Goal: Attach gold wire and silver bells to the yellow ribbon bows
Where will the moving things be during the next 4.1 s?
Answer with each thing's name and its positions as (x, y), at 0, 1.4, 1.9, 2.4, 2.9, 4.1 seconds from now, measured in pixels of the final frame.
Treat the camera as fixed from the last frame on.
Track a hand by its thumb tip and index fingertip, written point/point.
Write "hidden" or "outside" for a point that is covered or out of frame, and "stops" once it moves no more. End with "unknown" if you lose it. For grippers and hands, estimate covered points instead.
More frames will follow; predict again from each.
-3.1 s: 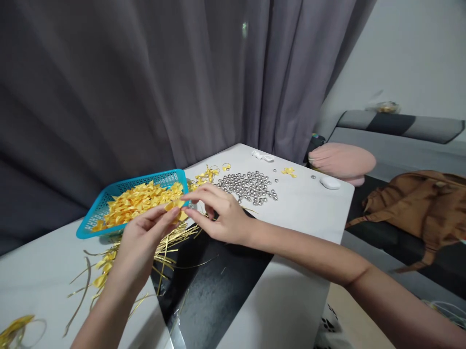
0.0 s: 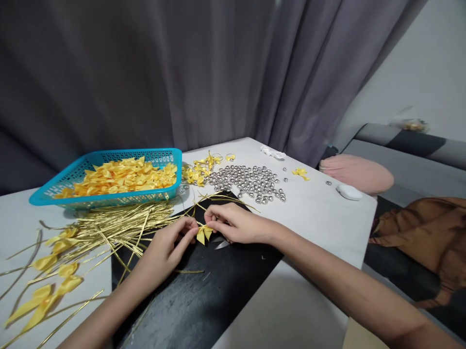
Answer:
yellow ribbon bow: (204, 232) (203, 235) (201, 229) (203, 235) (204, 234) (195, 219)
left hand: (197, 229)/(197, 235) (199, 235)/(199, 237) (194, 228)/(194, 234) (198, 235)/(199, 238) (192, 238)/(197, 237) (188, 225)/(189, 228)
right hand: (208, 224)/(210, 228) (207, 232)/(207, 232) (207, 225)/(209, 229) (207, 227)/(210, 231) (208, 227)/(212, 231) (199, 218)/(211, 225)

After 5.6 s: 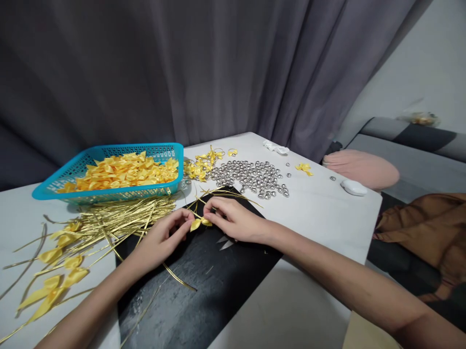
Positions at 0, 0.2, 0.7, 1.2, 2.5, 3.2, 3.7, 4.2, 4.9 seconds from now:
yellow ribbon bow: (200, 222) (200, 222) (202, 224) (197, 217) (196, 235) stops
left hand: (194, 221)/(194, 227) (195, 220)/(194, 223) (196, 221)/(194, 217) (195, 217)/(192, 216) (188, 221)/(190, 214) (169, 254)/(164, 253) (141, 306)/(144, 294) outside (89, 329)/outside
right hand: (205, 215)/(207, 219) (194, 221)/(202, 210) (195, 231)/(199, 216) (200, 218)/(201, 207) (204, 220)/(206, 224) (217, 197)/(215, 198) (195, 252)/(192, 255) (183, 293)/(181, 298) (171, 305)/(160, 292)

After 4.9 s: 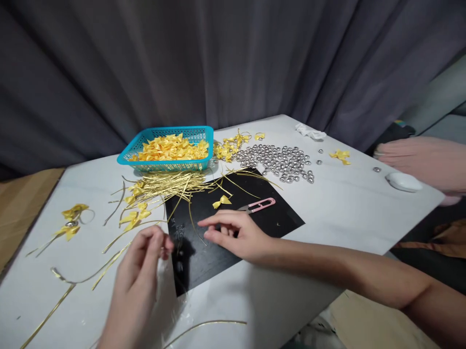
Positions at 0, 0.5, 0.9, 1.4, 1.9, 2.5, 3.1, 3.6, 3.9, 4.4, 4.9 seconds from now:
yellow ribbon bow: (221, 202) (221, 202) (221, 202) (221, 202) (221, 202) (239, 194) (242, 202) (241, 208) (243, 206) (246, 206) (236, 199)
thin gold wire: hidden (219, 211) (233, 203) (234, 194) (274, 208) (250, 218) (250, 218) (250, 218) (250, 218) (248, 219) (251, 215)
left hand: (163, 232)/(168, 246) (225, 208)/(224, 215) (235, 205)/(231, 214) (220, 221)/(215, 231) (210, 232)/(207, 232) (244, 195)/(240, 200) (253, 202)/(247, 208) (256, 208)/(243, 204) (254, 207)/(246, 206) (249, 207)/(241, 204) (237, 200)/(233, 201)
right hand: (205, 235)/(197, 229) (221, 209)/(216, 209) (238, 180)/(237, 187) (260, 156)/(256, 154) (285, 142)/(277, 140) (253, 176)/(248, 181) (243, 181)/(241, 185) (236, 185)/(233, 188) (238, 186)/(233, 188) (239, 185)/(236, 188) (250, 181)/(238, 178)

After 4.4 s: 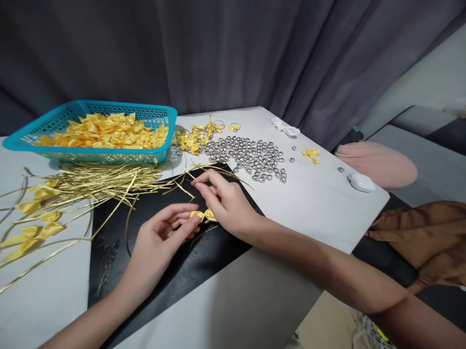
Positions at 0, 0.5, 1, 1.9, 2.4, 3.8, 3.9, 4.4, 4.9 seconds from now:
yellow ribbon bow: (203, 215) (191, 205) (185, 202) (185, 206) (186, 206) (187, 213) stops
thin gold wire: (208, 230) (206, 228) (203, 231) (199, 232) (197, 235) hidden hidden (205, 222) (212, 222)
left hand: (206, 217)/(200, 210) (191, 206)/(189, 206) (189, 203)/(187, 206) (189, 206)/(187, 210) (187, 207)/(185, 209) (184, 236)/(191, 226) (186, 235)/(197, 226) (181, 233)/(197, 224) (177, 238)/(193, 228)
right hand: (196, 185)/(193, 189) (208, 181)/(191, 177) (206, 198)/(196, 203) (204, 203)/(197, 211) (205, 210)/(201, 218) (198, 230)/(190, 232) (198, 225)/(189, 225) (193, 221)/(189, 220) (197, 221)/(192, 200)

